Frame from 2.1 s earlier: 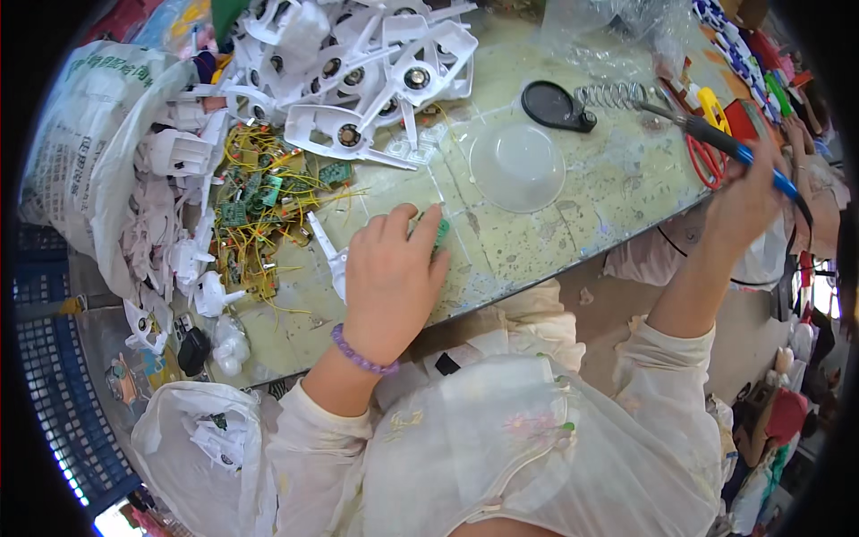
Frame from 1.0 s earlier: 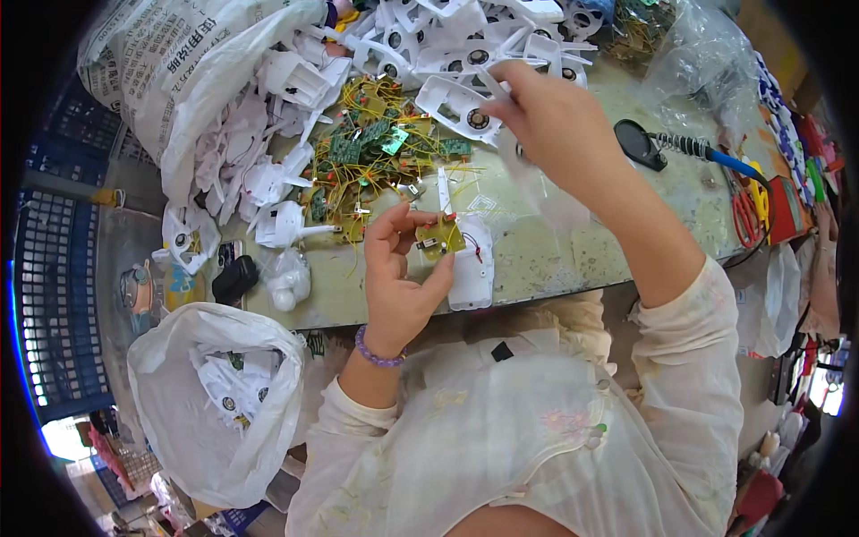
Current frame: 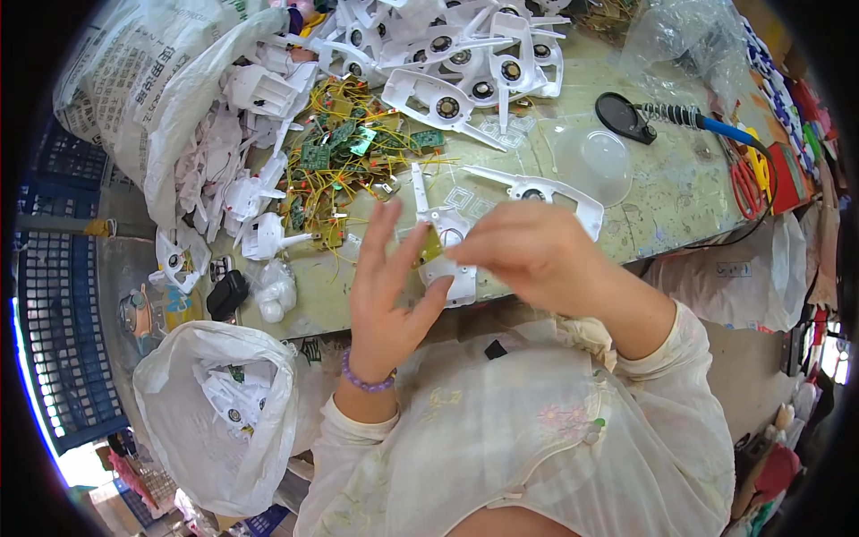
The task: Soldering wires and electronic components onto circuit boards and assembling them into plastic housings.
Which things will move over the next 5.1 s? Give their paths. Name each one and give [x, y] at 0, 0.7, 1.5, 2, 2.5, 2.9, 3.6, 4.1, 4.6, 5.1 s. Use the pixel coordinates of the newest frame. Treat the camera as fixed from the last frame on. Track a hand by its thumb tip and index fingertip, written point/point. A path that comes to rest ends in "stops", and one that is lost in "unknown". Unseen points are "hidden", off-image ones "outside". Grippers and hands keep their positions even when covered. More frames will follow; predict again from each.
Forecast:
blue and black soldering iron: [687, 117] [686, 116] [627, 213] [621, 214] [615, 215] [616, 224] [654, 227] [638, 217] [624, 212] [623, 214]
left hand: [439, 276]/[425, 228] [524, 228]/[522, 221] [521, 220]/[519, 215] unknown
right hand: [474, 263]/[456, 251] [726, 114]/[723, 120] [672, 276]/[666, 253] unknown

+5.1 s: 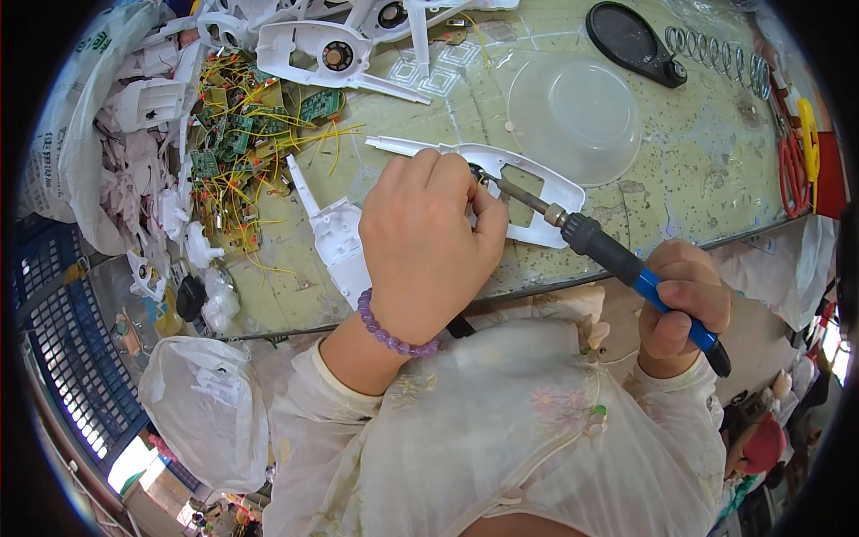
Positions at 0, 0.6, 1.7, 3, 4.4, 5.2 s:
blue and black soldering iron: [607, 251] [604, 251] [687, 242] [747, 65] stops
white plastic back housing with antenna: [344, 244] [344, 244] [344, 244] [340, 240] [366, 243] [212, 424]
white plastic front housing with speaker: [501, 185] [501, 185] [501, 185] [496, 191] [372, 243] [209, 417]
right hand: [659, 332]/[665, 285] [653, 332]/[661, 289] [741, 328]/[739, 280] [530, 230]/[551, 178] [400, 311]/[375, 284] [417, 349]/[389, 339]

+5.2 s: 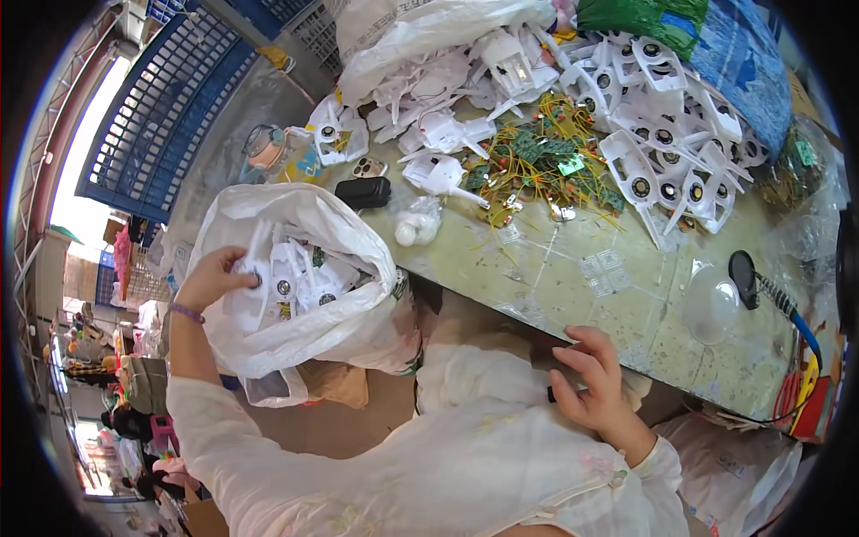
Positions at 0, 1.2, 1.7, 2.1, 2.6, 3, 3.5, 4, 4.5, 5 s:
blue and black soldering iron: [785, 306] [785, 306] [785, 306] [785, 306] [785, 306] [785, 306] [785, 306] [785, 306] [799, 321] [756, 423]
white plastic back housing with antenna: hidden [583, 238] [579, 288] [581, 274] [567, 288] [566, 289] [566, 291] [568, 258] [572, 255] [563, 259]
white plastic front housing with speaker: [698, 185] [696, 186] [682, 302] [672, 281] stops
green circuit board with yellow wires: [608, 200] [608, 200] [608, 200] [605, 195] [615, 289] [622, 287] [633, 293] [632, 295] [631, 297] [620, 291]
left hand: [252, 281]/[246, 254] [599, 169]/[580, 135] [553, 266]/[574, 252] [581, 309]/[604, 310] [594, 292]/[586, 255] [590, 292]/[577, 254] [593, 297]/[584, 266] [589, 303]/[592, 298] [599, 300]/[599, 296] [597, 308]/[600, 300]
right hand: [555, 373]/[562, 350] [670, 234]/[665, 219] [691, 239]/[692, 222] [615, 215]/[609, 193] [621, 292]/[611, 285] [631, 305]/[624, 300] [621, 302]/[620, 284] [630, 305]/[636, 285] [815, 328]/[815, 328] [764, 457]/[759, 448]

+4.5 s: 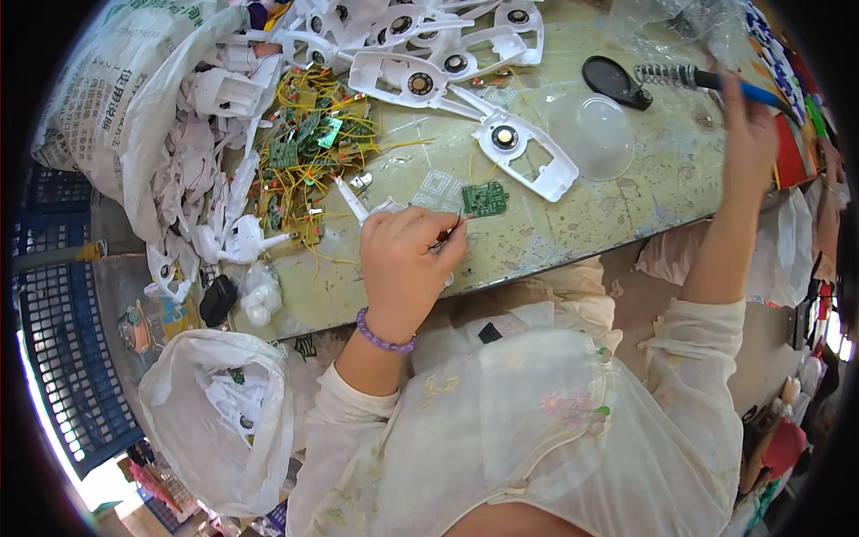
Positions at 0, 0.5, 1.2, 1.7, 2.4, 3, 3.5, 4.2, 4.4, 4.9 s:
blue and black soldering iron: [705, 79] [733, 216] [593, 244] [569, 239] [563, 243] [564, 246] [567, 245] [590, 238] [588, 236] [580, 237]
white plastic back housing with antenna: [384, 219] [380, 229] [371, 231] [371, 231] [371, 231] [371, 231] [371, 231] [396, 253] [388, 247] [369, 237]
green circuit board with yellow wires: [485, 200] [471, 201] [458, 203] stops
left hand: [453, 231]/[448, 228] [459, 238]/[455, 230] [452, 236]/[449, 230] [452, 237]/[446, 234] [451, 237]/[447, 234] [454, 237]/[448, 235] [452, 237]/[445, 234] [431, 246]/[394, 207] [432, 250]/[421, 232] [455, 237]/[451, 229]
right hand: [732, 76]/[730, 75] [771, 248]/[756, 238] [640, 253]/[646, 235] [597, 262]/[616, 238] [589, 273]/[610, 253] [588, 275]/[607, 256] [593, 273]/[612, 255] [628, 259]/[639, 244] [629, 255]/[635, 240] [625, 256]/[629, 239]

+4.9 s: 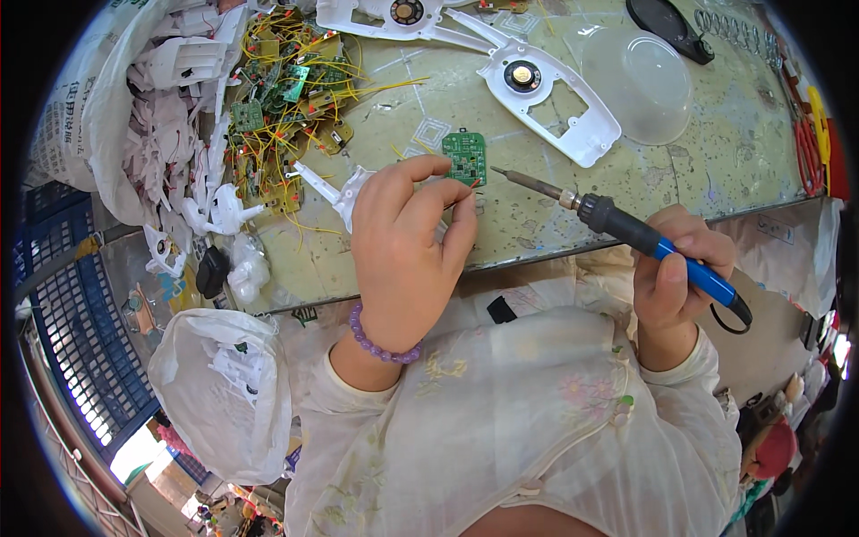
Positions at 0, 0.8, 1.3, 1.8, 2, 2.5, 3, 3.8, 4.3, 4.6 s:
blue and black soldering iron: [624, 227] [609, 235] [607, 233] [608, 231] [624, 231] [632, 239] [710, 228] [766, 51] stops
green circuit board with yellow wires: [464, 158] [464, 158] [464, 158] [464, 158] [464, 158] [464, 158] [468, 147] [441, 202] [437, 209] [448, 206]
left hand: [462, 201]/[455, 192] [465, 184]/[462, 182] [464, 187]/[463, 182] [467, 194]/[463, 185] [468, 192]/[464, 183] [468, 190]/[462, 181] [475, 179]/[465, 171] [444, 209]/[440, 178] [445, 219]/[427, 192] [429, 175]/[410, 158]
right hand: [676, 260]/[684, 237] [636, 279]/[668, 258] [633, 273]/[664, 256] [636, 264]/[660, 248] [652, 263]/[675, 249] [664, 256]/[675, 246] [726, 249]/[738, 244] [765, 94]/[781, 115] [450, 154]/[420, 138] [473, 165]/[453, 148]

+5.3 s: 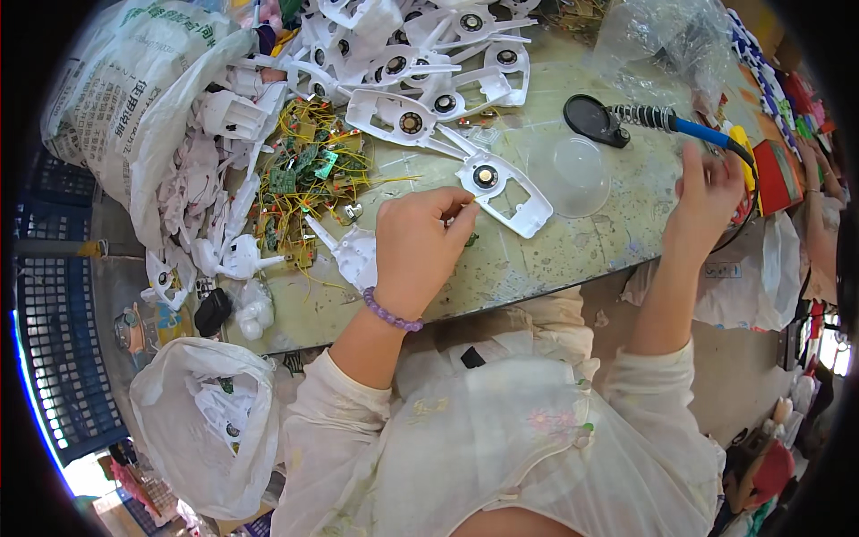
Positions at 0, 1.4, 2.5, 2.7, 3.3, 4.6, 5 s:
blue and black soldering iron: [662, 119] [562, 218] [580, 213] [585, 224] [585, 244] [558, 278] [556, 277]
white plastic front housing with speaker: [498, 188] [498, 188] [498, 188] [482, 233] [472, 253] stops
green circuit board with yellow wires: [470, 238] hidden hidden hidden [432, 263] hidden hidden
white plastic front housing with speaker: [396, 118] [396, 118] [396, 118] [394, 133] stops
right hand: [685, 142]/[717, 145] [587, 260]/[601, 240] [622, 269]/[623, 239] [641, 280]/[634, 247] [643, 292]/[638, 257] [607, 323]/[606, 297] [610, 328]/[605, 294]

